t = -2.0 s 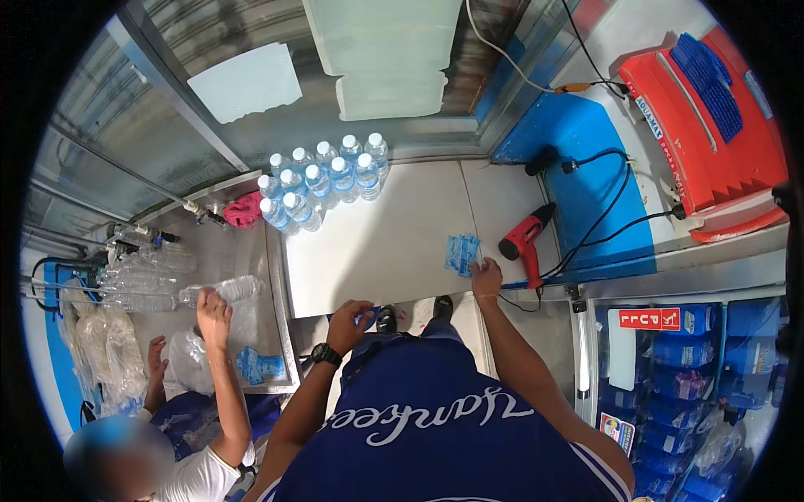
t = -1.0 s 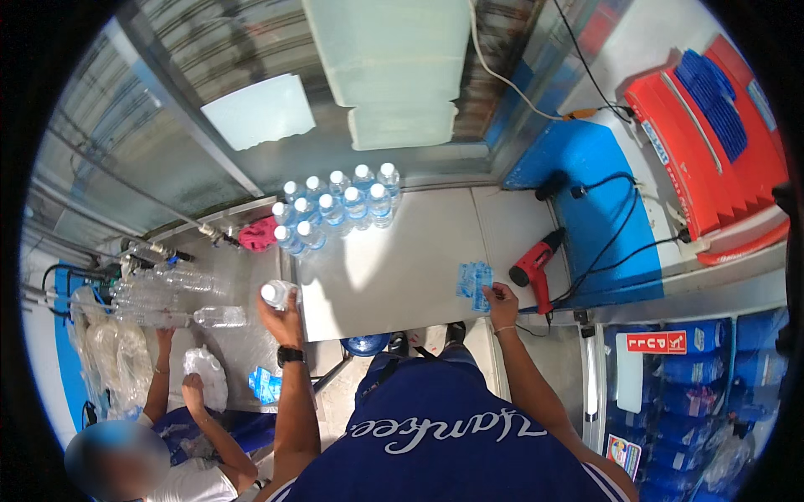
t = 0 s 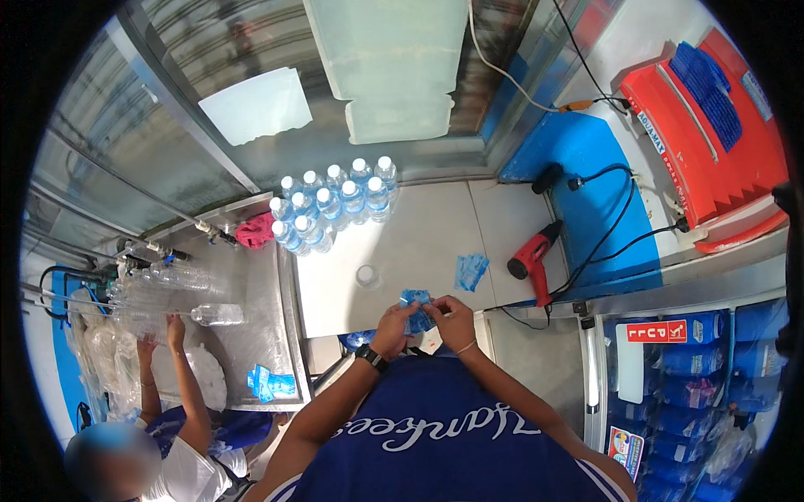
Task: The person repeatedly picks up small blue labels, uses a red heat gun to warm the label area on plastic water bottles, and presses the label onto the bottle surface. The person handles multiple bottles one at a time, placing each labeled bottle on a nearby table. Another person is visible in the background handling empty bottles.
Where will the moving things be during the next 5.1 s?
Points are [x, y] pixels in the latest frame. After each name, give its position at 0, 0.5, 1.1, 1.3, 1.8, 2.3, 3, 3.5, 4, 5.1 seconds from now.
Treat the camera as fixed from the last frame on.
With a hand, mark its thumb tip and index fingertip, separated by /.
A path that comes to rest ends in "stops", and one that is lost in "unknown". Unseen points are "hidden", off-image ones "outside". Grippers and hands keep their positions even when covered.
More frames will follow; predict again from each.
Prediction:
red heat gun: [533, 255] [533, 255] [533, 255] [533, 255] [533, 255] [533, 255] [501, 294] [464, 315] [454, 319] [471, 317]
clear water bottle with white cap: [367, 276] [367, 276] [367, 276] [367, 276] [375, 276] [366, 277] [364, 276] [366, 276] [358, 272] [334, 221]
bunch of blue labels: [411, 302] [398, 311] [378, 324] [374, 328] [360, 339] [341, 290] [350, 275] [350, 274] [348, 262] [323, 210]
small blue label: [423, 319] [421, 327] [393, 279] [366, 274] hidden hidden hidden hidden hidden hidden
left hand: [414, 302]/[426, 301] [412, 318]/[409, 311] [391, 320]/[390, 321] [386, 326]/[384, 327] [374, 335]/[375, 334] [363, 299]/[345, 276] [361, 284]/[364, 257] [361, 284]/[365, 257] [368, 278]/[354, 250] [337, 220]/[320, 202]
right hand: [426, 307]/[432, 304] [423, 319]/[427, 317] [401, 290]/[402, 287] [372, 284]/[373, 274] [374, 292]/[392, 248] [523, 279]/[547, 262] [485, 328]/[487, 316] [461, 353]/[451, 336] [455, 355]/[444, 340] [462, 353]/[460, 341]

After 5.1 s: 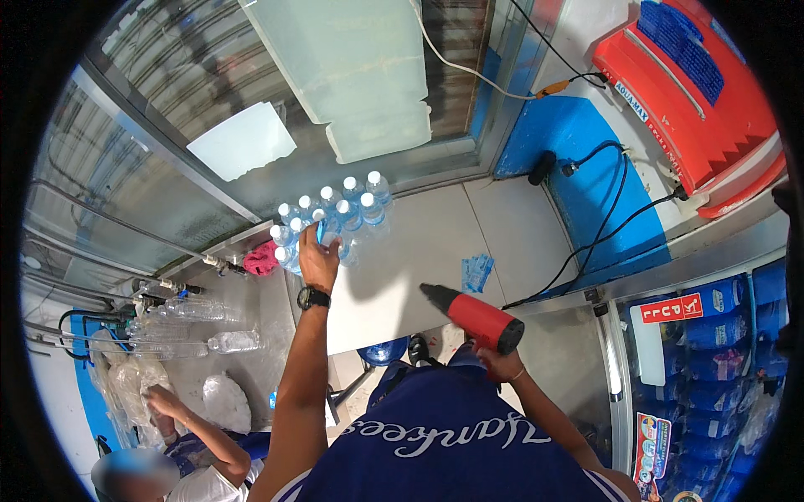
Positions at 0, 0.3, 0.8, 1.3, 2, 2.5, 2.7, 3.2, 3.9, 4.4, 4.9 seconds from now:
red heat gun: [479, 319] [508, 275] [533, 244] [530, 246] [530, 246] [530, 246] [530, 246] [530, 246] [530, 246] [529, 247] [516, 321]
clear water bottle with white cap: hidden hidden hidden [243, 346] [243, 346] [273, 301] [336, 300] [410, 299] [403, 301] [405, 294] [403, 294]
bunch of blue labels: [322, 231] [373, 308] [396, 325] [399, 315] [318, 332] [268, 310] [332, 307] [404, 301] [389, 305] [380, 295] [373, 297]
small blue label: hidden hidden hidden [418, 323] [428, 318] [432, 302] [415, 290] [411, 296] hidden hidden hidden
left hand: [337, 239]/[318, 224] [377, 307]/[384, 301] [395, 320]/[408, 311] [415, 318]/[415, 312] [331, 322]/[325, 321] [287, 296]/[264, 298] [358, 299]/[334, 290] [425, 311]/[404, 285] [409, 310]/[395, 283] [391, 300]/[397, 281] [384, 299]/[390, 280]
right hand: [476, 355]/[474, 344] [509, 302]/[520, 283] [537, 268]/[551, 250] [417, 315]/[422, 310] [435, 308]/[433, 310] [434, 305]/[437, 302] [418, 301]/[422, 292] [413, 301]/[415, 286] [493, 294]/[513, 270] [528, 273]/[541, 262] [508, 365]/[503, 355]

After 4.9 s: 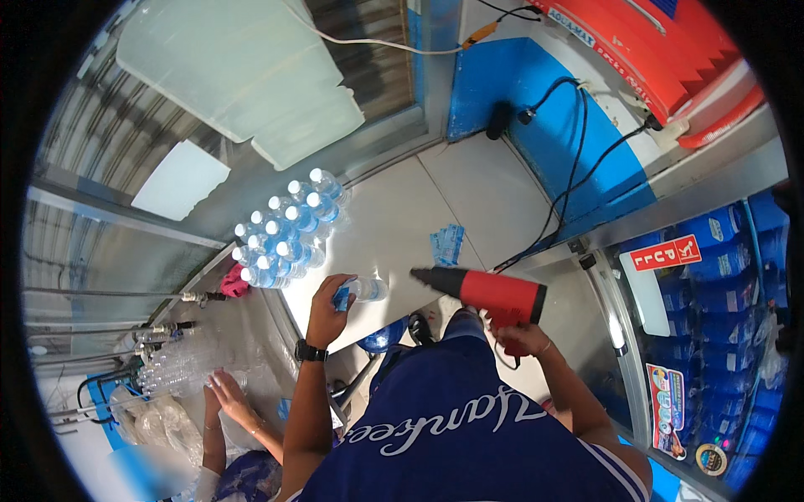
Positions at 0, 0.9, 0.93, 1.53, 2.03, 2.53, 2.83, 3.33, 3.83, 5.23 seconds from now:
red heat gun: [492, 292] [462, 318] [461, 318] [460, 313] [482, 286] [500, 216] stops
clear water bottle with white cap: [366, 290] [368, 299] [368, 298] [363, 283] [312, 235] stops
bunch of blue labels: [342, 296] [352, 297] [351, 293] [351, 278] [312, 230] [361, 330] [372, 324] [391, 300] [380, 307] [355, 334]
small blue label: hidden hidden hidden hidden hidden hidden hidden hidden [415, 304] [456, 294]
left hand: [354, 295]/[355, 276] [367, 301]/[361, 282] [369, 299]/[358, 281] [361, 285]/[350, 267] [318, 237]/[303, 220] [364, 326]/[366, 311] [375, 321]/[379, 307] [382, 301]/[400, 286] [403, 312]/[396, 296] [370, 332]/[358, 320]
right hand: [499, 335]/[492, 325] [470, 352]/[461, 341] [470, 352]/[461, 341] [468, 346]/[462, 335] [481, 317]/[484, 294] [506, 242]/[518, 224] [516, 232]/[525, 212] [402, 305]/[403, 286] [417, 299]/[421, 293] [459, 301]/[463, 296]

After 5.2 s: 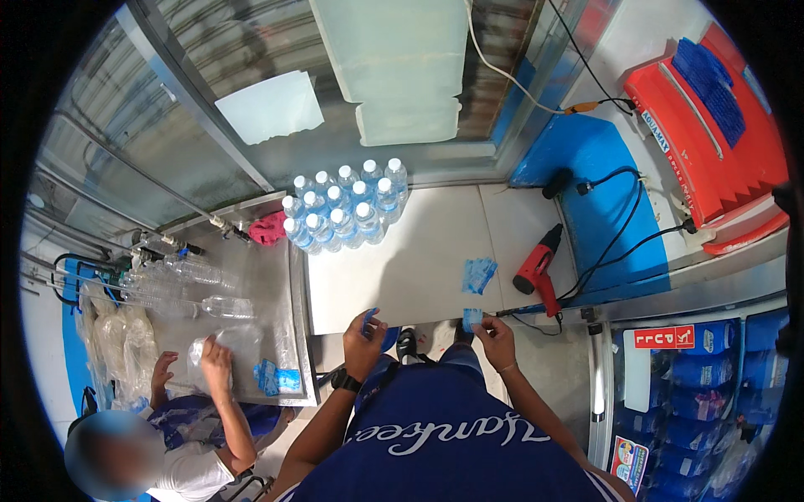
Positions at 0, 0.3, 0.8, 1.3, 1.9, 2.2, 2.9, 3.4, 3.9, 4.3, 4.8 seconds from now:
red heat gun: [536, 264] [536, 264] [536, 264] [536, 264] [536, 264] [536, 264] [532, 280] [500, 332] [498, 333] [495, 336] [497, 326]
clear water bottle with white cap: [226, 345] [226, 345] [250, 304] [408, 284] [417, 290] [416, 288] [416, 286] [417, 288] [413, 284] [415, 289] [391, 222]
bunch of blue labels: [369, 323] [325, 323] hidden hidden [373, 312] [377, 308] [416, 282] [412, 284] [407, 275] [415, 287] [392, 218]
small blue label: [472, 320] [462, 311] [455, 313] [421, 278] hidden hidden hidden hidden hidden hidden hidden
left hand: [385, 326]/[377, 310] [341, 318]/[328, 305] [268, 295]/[248, 302] [419, 292]/[401, 273] [397, 317]/[379, 293] [401, 310]/[388, 284] [415, 294]/[428, 269] [412, 295]/[426, 271] [420, 293]/[419, 267] [421, 301]/[427, 279] [399, 227]/[394, 210]
right hand: [474, 327]/[477, 324] [464, 321]/[469, 315] [456, 322]/[461, 318] [424, 300]/[428, 290] [414, 304]/[430, 267] [467, 311]/[487, 282] [517, 308]/[531, 293] [503, 364]/[491, 351] [499, 365]/[488, 351] [498, 367]/[487, 355] [490, 356]/[495, 341]

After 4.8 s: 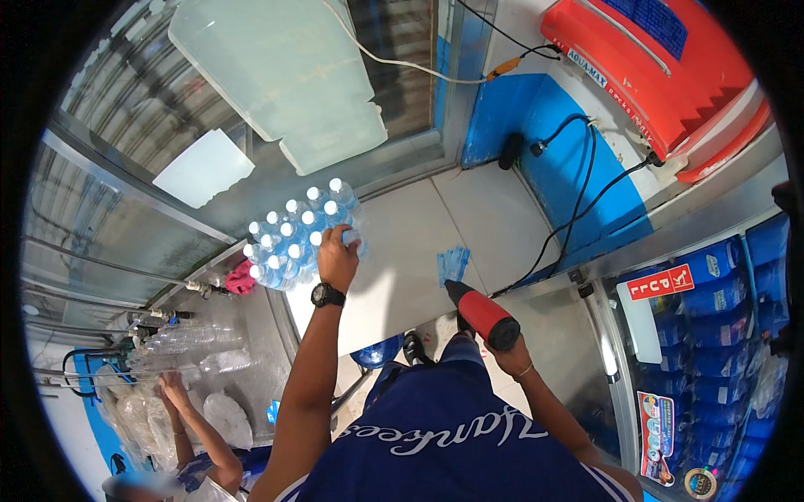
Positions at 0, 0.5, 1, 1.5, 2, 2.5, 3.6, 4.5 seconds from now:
red heat gun: [482, 314] [495, 248] [511, 232] stops
bunch of blue labels: [349, 237] [380, 321] [379, 315] [415, 288] [388, 315] [394, 318] [428, 329] [343, 348]
small blue label: hidden hidden hidden hidden hidden hidden [446, 327] [462, 315]
left hand: [358, 244]/[348, 229] [383, 315]/[387, 301] [392, 317]/[389, 302] [409, 315]/[398, 287] [396, 316]/[400, 311] [409, 323]/[409, 320] [432, 324]/[438, 322] [359, 337]/[350, 337]
right hand: [484, 344]/[486, 328] [500, 276]/[509, 255] [501, 261]/[509, 237] [427, 288]/[428, 278] [406, 312]/[416, 305] [411, 315]/[412, 317] [454, 313]/[453, 315] [468, 310]/[469, 308]

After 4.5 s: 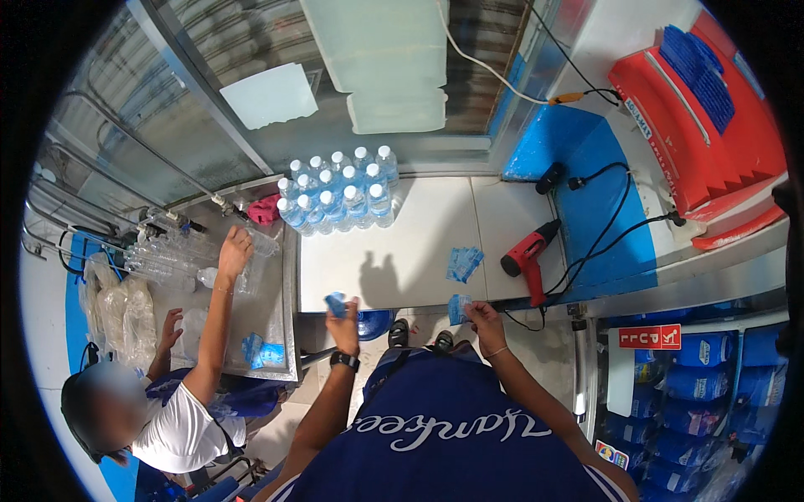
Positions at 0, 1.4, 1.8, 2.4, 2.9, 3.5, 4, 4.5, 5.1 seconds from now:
red heat gun: [528, 251] [528, 251] [528, 251] [523, 257] [500, 311] [486, 310] [478, 313] [473, 315] [518, 252]
clear water bottle with white cap: [256, 241] [412, 272] [405, 278] [400, 268] [398, 270] [398, 269] [396, 274] [312, 248] [291, 233]
bunch of blue labels: [337, 305] [395, 276] [355, 289] [396, 265] [386, 264] [390, 264] [392, 271] [301, 241] [343, 275]
small blue label: [459, 310] [410, 273] hidden hidden hidden hidden hidden hidden hidden
left hand: [356, 300]/[347, 297] [412, 289]/[398, 260] [377, 303]/[362, 278] [402, 276]/[407, 258] [386, 272]/[396, 257] [402, 274]/[400, 258] [400, 283]/[404, 266] [311, 245]/[305, 232] [345, 273]/[351, 264]
right hand: [466, 307]/[467, 306] [404, 279]/[416, 253] [458, 297]/[482, 268] [515, 287]/[526, 278] [495, 366]/[476, 342] [487, 363]/[467, 340] [482, 363]/[463, 344] [465, 347]/[476, 337] [512, 275]/[535, 264]

